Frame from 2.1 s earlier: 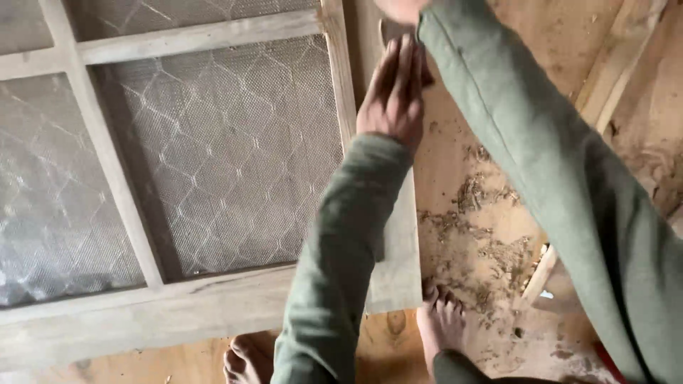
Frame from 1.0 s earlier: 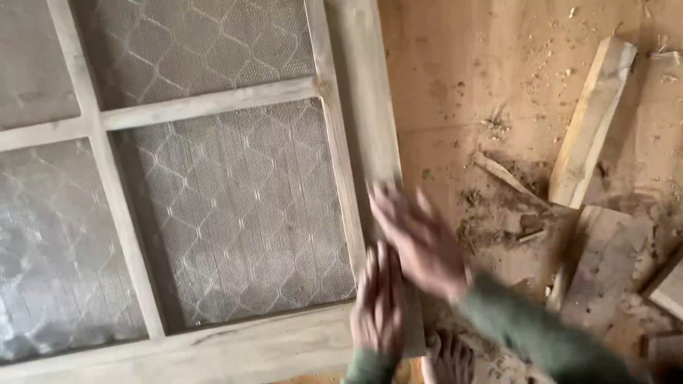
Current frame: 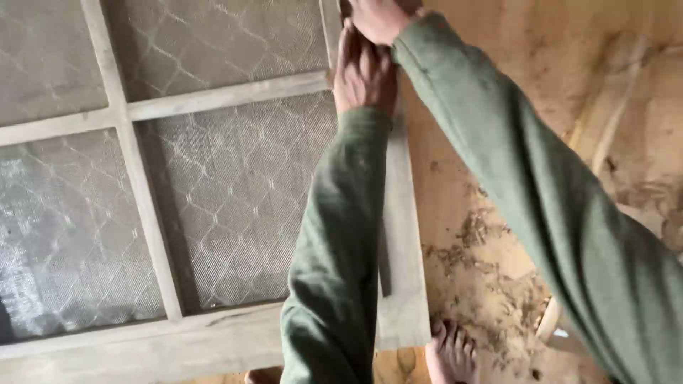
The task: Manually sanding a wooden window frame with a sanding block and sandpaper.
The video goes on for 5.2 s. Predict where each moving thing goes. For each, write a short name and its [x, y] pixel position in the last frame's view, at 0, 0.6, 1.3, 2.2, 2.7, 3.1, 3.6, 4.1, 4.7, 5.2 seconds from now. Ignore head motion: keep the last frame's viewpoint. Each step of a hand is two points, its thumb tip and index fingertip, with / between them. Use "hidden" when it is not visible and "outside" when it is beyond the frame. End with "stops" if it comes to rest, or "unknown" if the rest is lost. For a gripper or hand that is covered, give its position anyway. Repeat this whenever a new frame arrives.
folded reddish-brown sandpaper pad: [363, 37] hidden hidden hidden [396, 316] [371, 80] [404, 321] [396, 206] [408, 306] [409, 318]
folded dark brown sandpaper piece: [380, 89] [375, 22] [386, 127] [372, 45] [395, 278] [394, 276] [393, 274] [421, 110] [407, 271] [405, 282]
left hand: [386, 53]/[374, 27] [400, 139]/[396, 126] [415, 218]/[410, 208] [379, 134]/[376, 116] [399, 322]/[396, 293] [393, 105]/[391, 84] [421, 342]/[413, 317] [399, 243]/[397, 210] [411, 337]/[409, 305] [430, 360]/[413, 316]
right hand: [360, 17]/[365, 7] [382, 92]/[361, 48] [387, 155]/[370, 122] [357, 230]/[358, 205] [403, 284]/[386, 257] unknown

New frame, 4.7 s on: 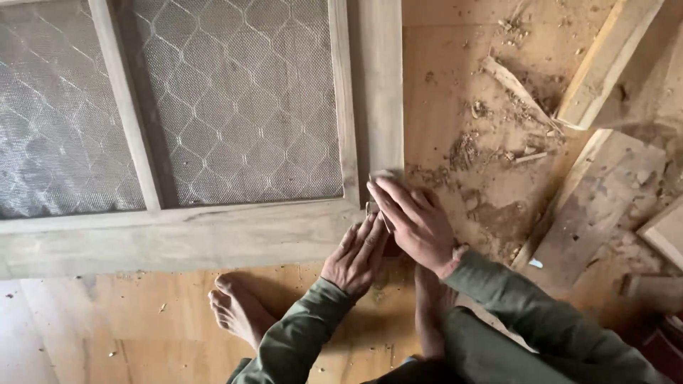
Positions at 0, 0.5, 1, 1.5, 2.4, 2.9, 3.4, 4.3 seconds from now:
folded reddish-brown sandpaper pad: [382, 227] [382, 238] [370, 167] outside hidden hidden hidden [361, 163]
folded dark brown sandpaper piece: [384, 192] [381, 203] [381, 116] outside outside outside [365, 152] [381, 143]
left hand: [382, 255]/[383, 225] [396, 277]/[385, 235] [418, 214]/[380, 158] outside outside outside [390, 164]/[360, 114] [373, 198]/[359, 158]
right hand: [392, 209]/[373, 186] [389, 221]/[370, 200] [371, 154]/[367, 114] outside outside outside [364, 169]/[350, 135] [389, 171]/[372, 140]

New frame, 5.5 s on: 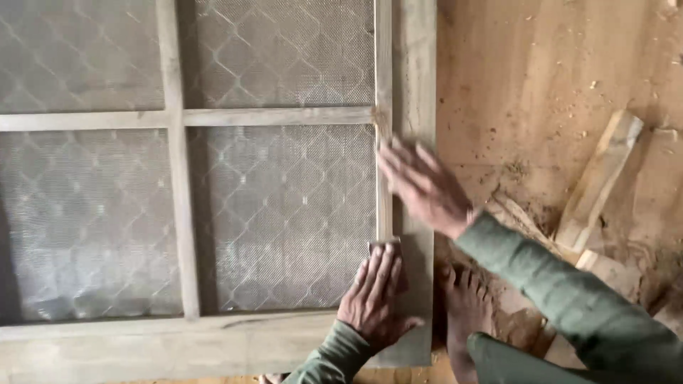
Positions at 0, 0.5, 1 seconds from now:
folded reddish-brown sandpaper pad: [387, 265] [393, 212] [374, 130]
folded dark brown sandpaper piece: [393, 155] [394, 170] [387, 91]
left hand: [424, 318]/[394, 252] [439, 253]/[399, 204] [419, 195]/[377, 142]
right hand: [391, 177]/[377, 152] [400, 196]/[381, 184] [385, 136]/[365, 113]

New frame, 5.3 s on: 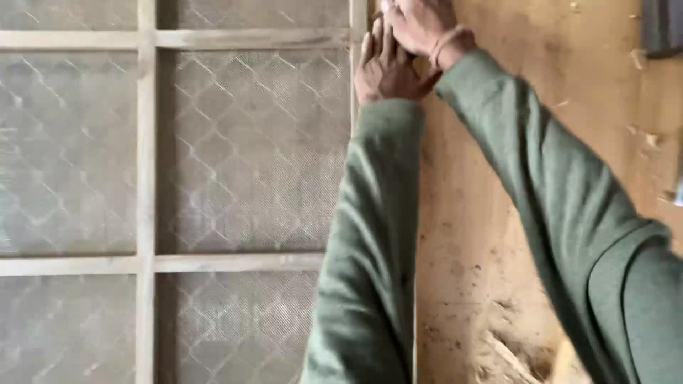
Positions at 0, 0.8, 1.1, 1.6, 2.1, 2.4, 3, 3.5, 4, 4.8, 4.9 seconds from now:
folded reddish-brown sandpaper pad: [390, 34] [408, 54] [399, 223] outside outside outside [305, 228] [308, 223] [324, 204] [175, 271] [177, 264]
folded dark brown sandpaper piece: hidden hidden [385, 259] outside [528, 155] [531, 81] [522, 63] [100, 129] [147, 183] [100, 265] [110, 264]
left hand: [443, 63]/[401, 15] [456, 103]/[408, 39] [399, 331]/[392, 304] outside outside outside [344, 253]/[313, 228] [348, 255]/[321, 225] [325, 230]/[322, 209] [234, 223]/[167, 262] [239, 216]/[189, 255]
right hand: [386, 7]/[393, 5] [409, 28]/[420, 40] [383, 274]/[356, 259] outside [528, 179]/[509, 164] [529, 114]/[522, 87] [537, 76]/[506, 56] [117, 131]/[119, 141] [158, 180]/[156, 184] [123, 271]/[98, 273] [140, 264]/[114, 265]

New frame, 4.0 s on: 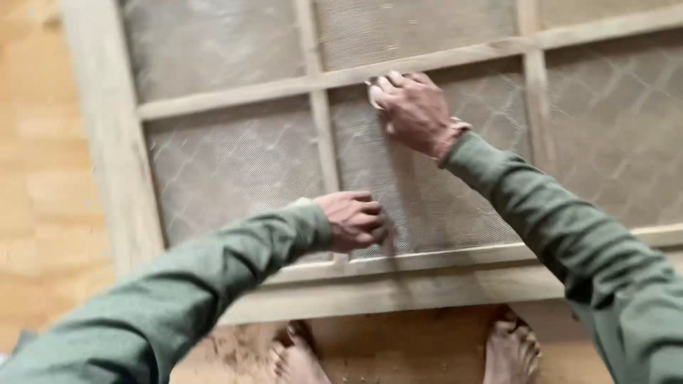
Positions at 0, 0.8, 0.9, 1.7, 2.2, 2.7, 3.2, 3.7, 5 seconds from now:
folded reddish-brown sandpaper pad: [384, 235] [312, 129] [315, 123] [328, 154] [331, 212] [339, 226] [347, 314] [322, 223] [321, 287]
folded dark brown sandpaper piece: [379, 91] [307, 69] [308, 74] [304, 99] [306, 107] [323, 167] [334, 276] hidden [330, 212]
left hand: [364, 240]/[379, 232] [358, 168]/[318, 120] [362, 166]/[321, 129] [352, 184]/[332, 150] [352, 238]/[338, 208] [342, 244]/[344, 220] [342, 331]/[354, 306] [316, 246]/[327, 217] [311, 295]/[326, 266]
right hand: [383, 100]/[378, 96] [305, 88]/[299, 66] [312, 98]/[306, 75] [305, 119]/[294, 97] [310, 130]/[294, 101] [332, 185]/[314, 160] [343, 280]/[327, 261] unknown

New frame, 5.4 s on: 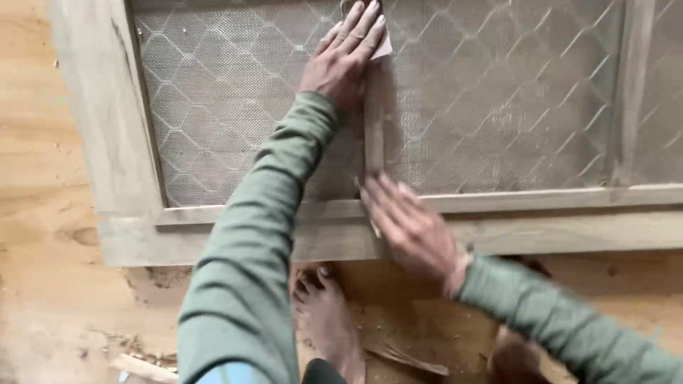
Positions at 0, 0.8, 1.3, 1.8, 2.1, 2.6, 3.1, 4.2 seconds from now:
folded reddish-brown sandpaper pad: [368, 30] [391, 37] [386, 123] [382, 141] [315, 271] [489, 234] outside [590, 262]
folded dark brown sandpaper piece: [374, 195] [385, 189] [388, 193] [395, 237] [504, 209] [564, 234] outside [604, 246]
left hand: [360, 58]/[381, 15] [384, 60]/[394, 25] [374, 141]/[397, 114] [376, 171]/[398, 139] [293, 301]/[334, 284] [470, 253]/[507, 230] [630, 238]/[672, 231] [579, 281]/[605, 259]
right hand: [381, 216]/[369, 186] [393, 211]/[378, 184] [392, 213]/[376, 190] [403, 248]/[389, 226] [510, 238]/[494, 207] [539, 243]/[569, 221] outside [586, 263]/[614, 243]

